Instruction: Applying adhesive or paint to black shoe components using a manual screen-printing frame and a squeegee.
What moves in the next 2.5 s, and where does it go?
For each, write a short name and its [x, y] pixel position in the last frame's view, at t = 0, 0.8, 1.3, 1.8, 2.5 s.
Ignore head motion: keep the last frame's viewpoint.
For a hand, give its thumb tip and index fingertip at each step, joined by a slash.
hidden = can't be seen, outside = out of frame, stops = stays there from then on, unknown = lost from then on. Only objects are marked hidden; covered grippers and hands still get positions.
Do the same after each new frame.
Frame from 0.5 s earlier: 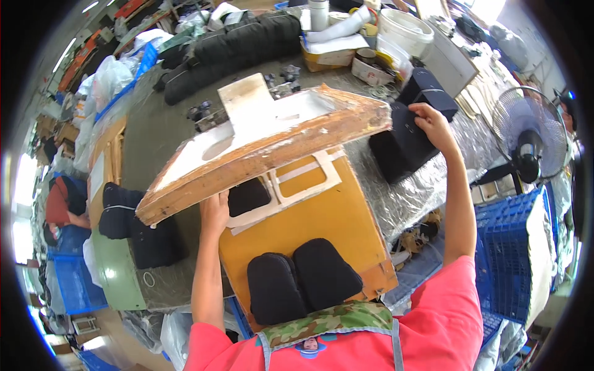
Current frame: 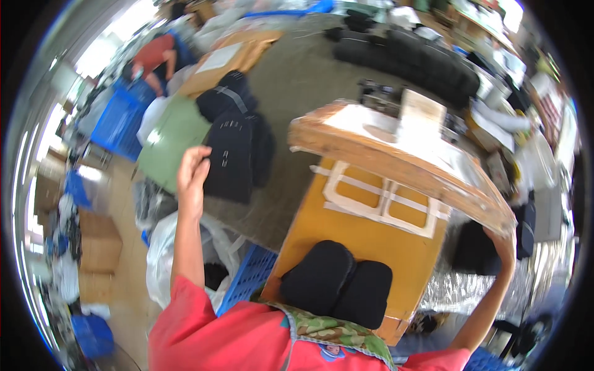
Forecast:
black fabric shoe piece with white marks: [229, 158] [244, 145] stops
left hand: [208, 161]/[208, 150] [224, 136]/[230, 130] [232, 135]/[229, 115] [284, 216]/[299, 194] [320, 268]/[335, 247]

